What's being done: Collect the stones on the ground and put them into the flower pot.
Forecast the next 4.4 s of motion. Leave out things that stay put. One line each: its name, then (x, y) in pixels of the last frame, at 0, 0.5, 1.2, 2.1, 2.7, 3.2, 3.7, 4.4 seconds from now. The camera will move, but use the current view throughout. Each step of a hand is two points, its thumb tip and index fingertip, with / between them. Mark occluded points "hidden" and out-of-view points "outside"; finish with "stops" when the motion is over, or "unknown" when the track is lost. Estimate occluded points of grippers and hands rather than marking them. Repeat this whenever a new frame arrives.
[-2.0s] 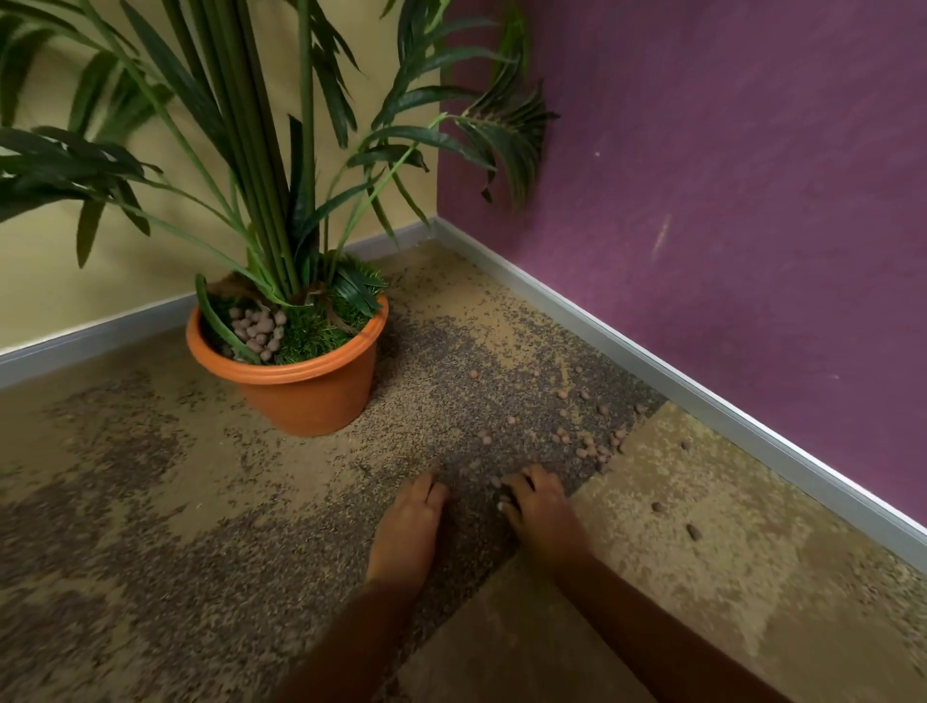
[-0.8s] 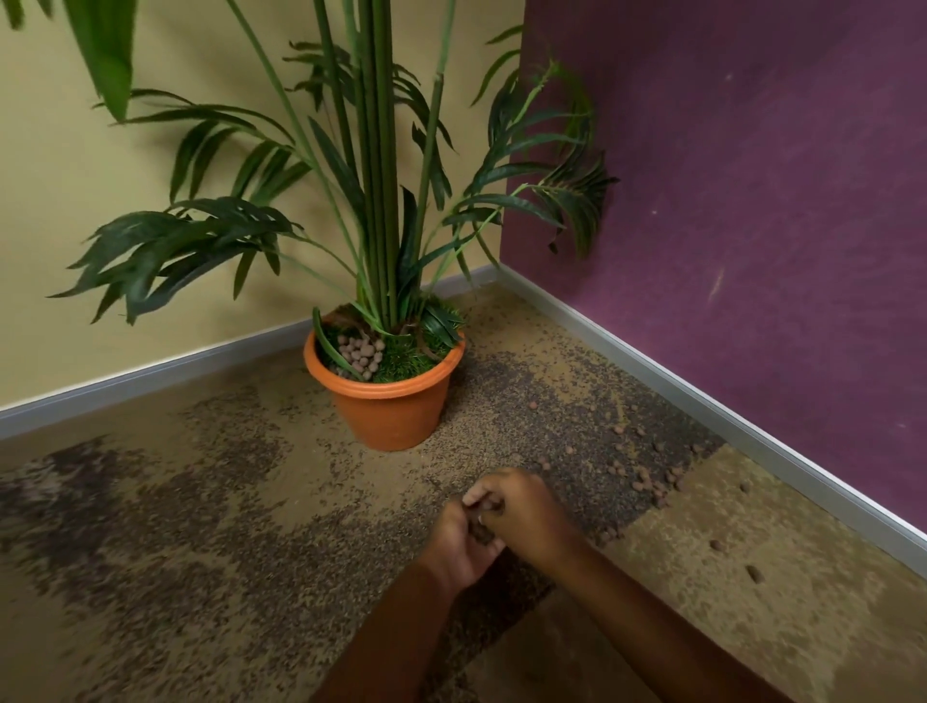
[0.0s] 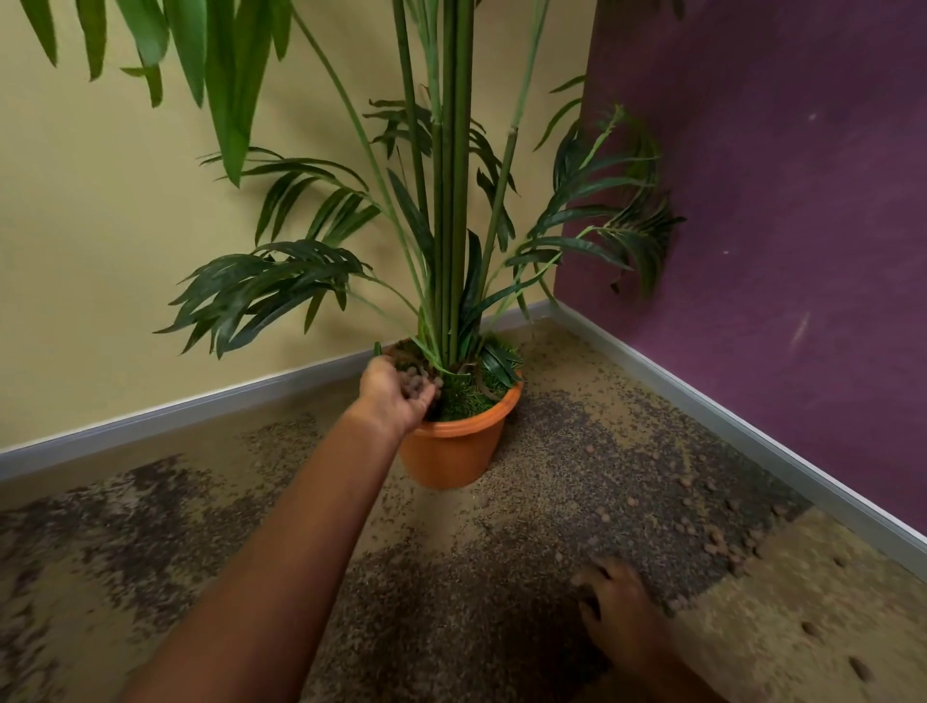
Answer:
handful of brown clay pebbles: hidden hidden hidden hidden (590, 535) (587, 552) (610, 534) (468, 438)
left hand: (400, 360)/(433, 354) (406, 341)/(449, 345) (527, 604)/(507, 534) (508, 532)/(493, 486) (553, 554)/(565, 527) (553, 553)/(562, 549) (561, 531)/(575, 530) (466, 426)/(484, 419)
right hand: (578, 589)/(562, 563) (590, 596)/(570, 570) (628, 628)/(655, 581) (574, 512)/(592, 488) (571, 557)/(589, 493) (586, 549)/(579, 543) (584, 540)/(581, 529) (571, 512)/(555, 497)

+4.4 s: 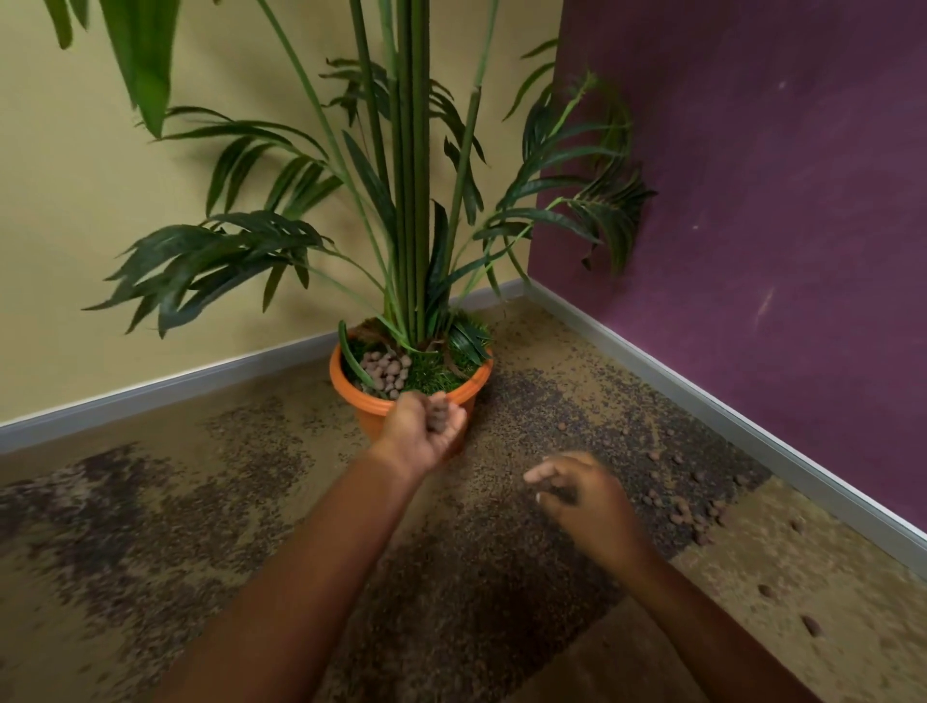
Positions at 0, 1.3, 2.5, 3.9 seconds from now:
handful of brown clay pebbles: hidden hidden (677, 567) (567, 565)
left hand: (435, 405)/(452, 398) (549, 473)/(529, 428) (648, 591)/(672, 570) (563, 539)/(590, 542)
right hand: (540, 488)/(524, 474) (642, 599)/(618, 569) (676, 557)/(665, 500) (577, 542)/(550, 537)

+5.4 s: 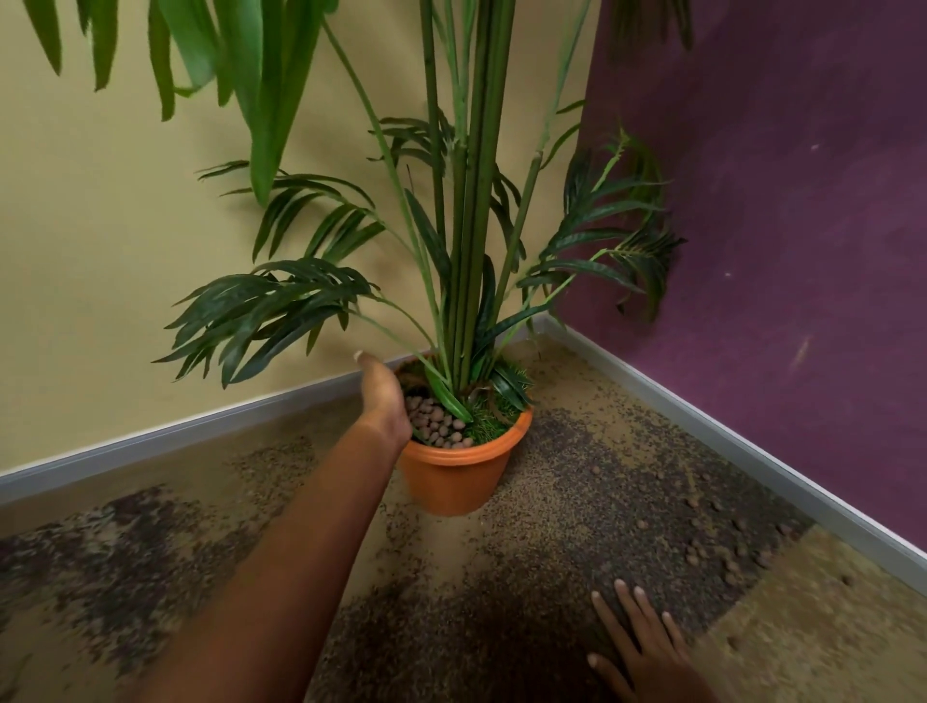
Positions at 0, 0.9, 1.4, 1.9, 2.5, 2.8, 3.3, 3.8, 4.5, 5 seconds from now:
handful of brown clay pebbles: (729, 555) (729, 555) (729, 555) (740, 559) (713, 573) (697, 581) (666, 597) (590, 596) (438, 396) (449, 419)
left hand: (364, 350)/(410, 364) (690, 625)/(656, 555) (727, 610)/(657, 518) (729, 572)/(721, 528) (689, 592)/(697, 567) (650, 591)/(649, 578) (614, 577)/(652, 587) (561, 564)/(598, 581) (415, 376)/(435, 370) (419, 368)/(464, 365)
right hand: (592, 617)/(597, 548) (731, 594)/(716, 593) (782, 556)/(812, 528) (725, 544)/(712, 523) (782, 593)/(772, 577) (781, 607)/(771, 601) (640, 592)/(627, 580) (609, 564)/(581, 567) (597, 649)/(590, 613) (612, 687)/(601, 642)

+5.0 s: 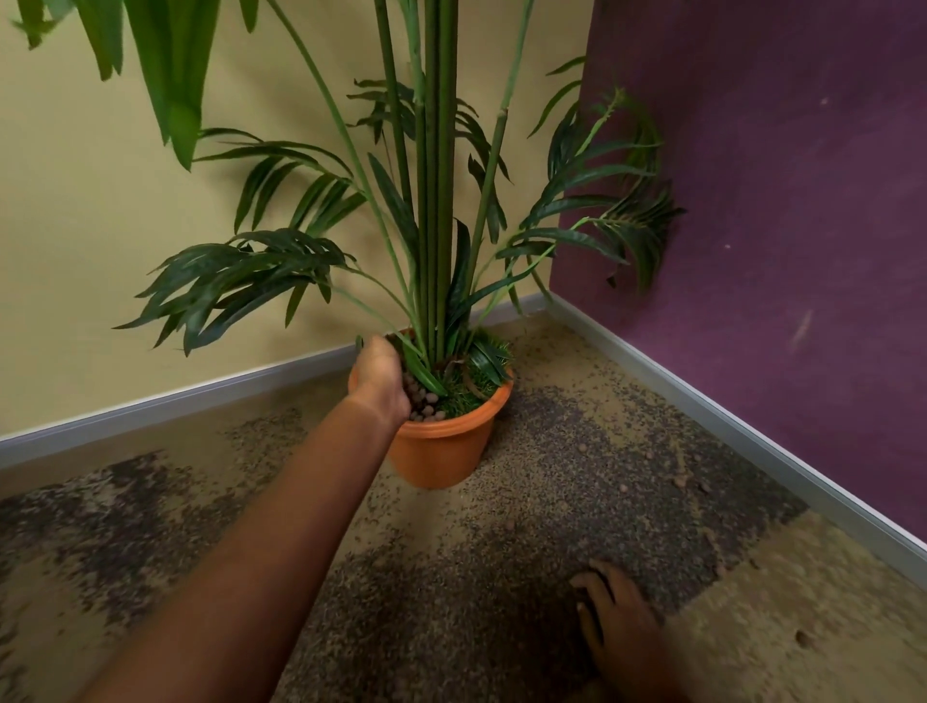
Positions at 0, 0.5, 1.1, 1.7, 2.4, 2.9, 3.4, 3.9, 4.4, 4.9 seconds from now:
few brown clay pebbles: hidden hidden hidden (743, 569) (706, 572) (747, 551) (658, 562) (537, 530) (469, 402) hidden
left hand: (388, 340)/(436, 338) (516, 466)/(505, 408) (514, 540)/(523, 519) (542, 546)/(543, 542) (598, 574)/(607, 575) (611, 575)/(628, 579) (589, 550)/(623, 574) (536, 505)/(553, 504) (447, 386)/(462, 375) (464, 363)/(479, 342)
right hand: (579, 658)/(571, 616) (592, 601)/(576, 576) (770, 639)/(762, 594) (718, 572)/(741, 540) (706, 569)/(697, 562) (738, 550)/(734, 543) (644, 570)/(635, 560) (597, 530)/(580, 525) (607, 604)/(589, 592) (614, 601)/(594, 591)

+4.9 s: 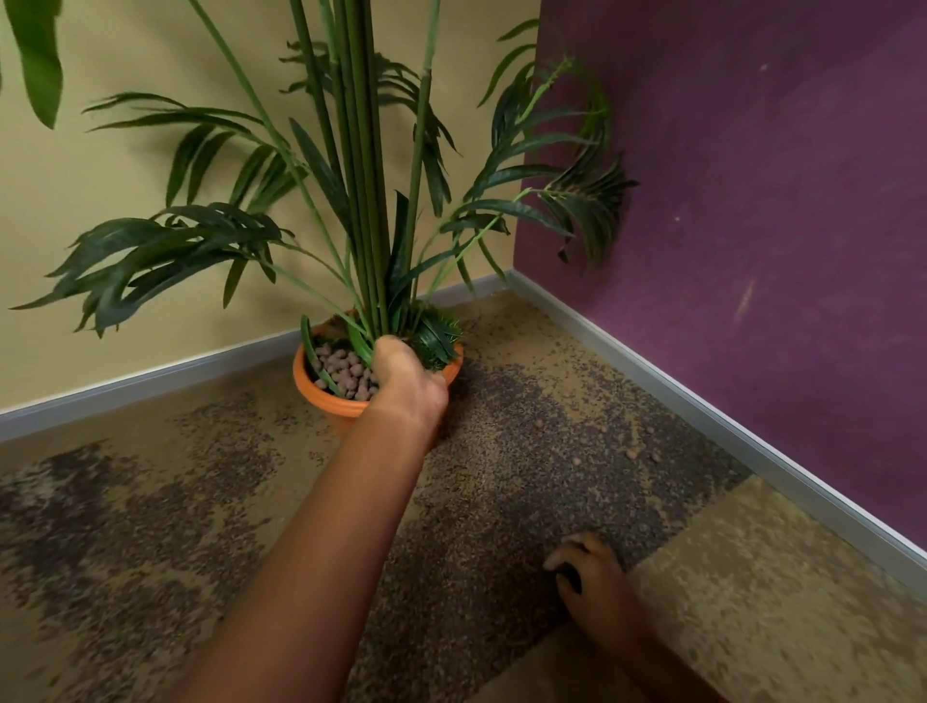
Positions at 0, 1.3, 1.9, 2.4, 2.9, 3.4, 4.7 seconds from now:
few brown clay pebbles: hidden (576, 464) (579, 437) (577, 454) (574, 476) (485, 384) hidden
left hand: (404, 340)/(422, 318) (579, 467)/(527, 413) (574, 444)/(585, 429) (532, 455)/(543, 449) (566, 468)/(583, 464) (441, 341)/(449, 330) (392, 387)/(381, 322)
right hand: (562, 569)/(544, 561) (593, 440)/(615, 407) (624, 434)/(621, 435) (645, 483)/(640, 470) (595, 479)/(573, 474) (474, 375)/(448, 370) (422, 363)/(416, 347)

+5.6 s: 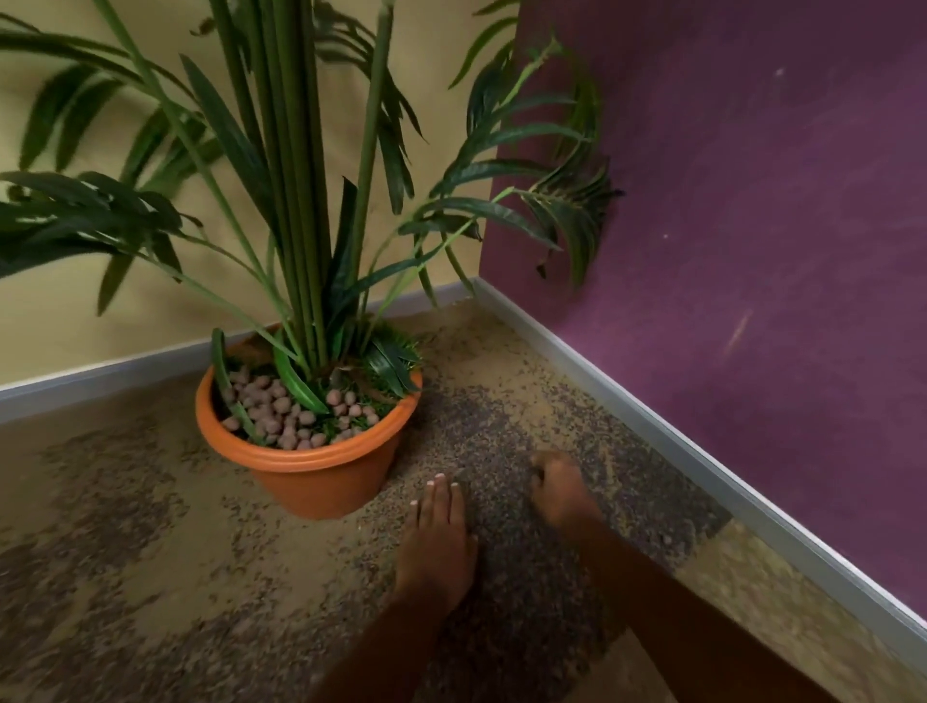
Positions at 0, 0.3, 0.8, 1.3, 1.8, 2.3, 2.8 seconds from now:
single brown clay pebble: hidden (549, 436) (535, 436) (477, 453) (353, 393) (374, 396) hidden
left hand: (473, 527)/(455, 473) (478, 508)/(453, 461) (477, 503)/(455, 457) (430, 521)/(413, 476) (288, 513)/(278, 509) (204, 464)/(187, 421) (242, 450)/(207, 390)
right hand: (539, 477)/(534, 464) (552, 448)/(546, 431) (540, 442)/(536, 440) (475, 446)/(470, 438) (351, 393)/(349, 383) (379, 391)/(375, 388) (401, 400)/(402, 393)

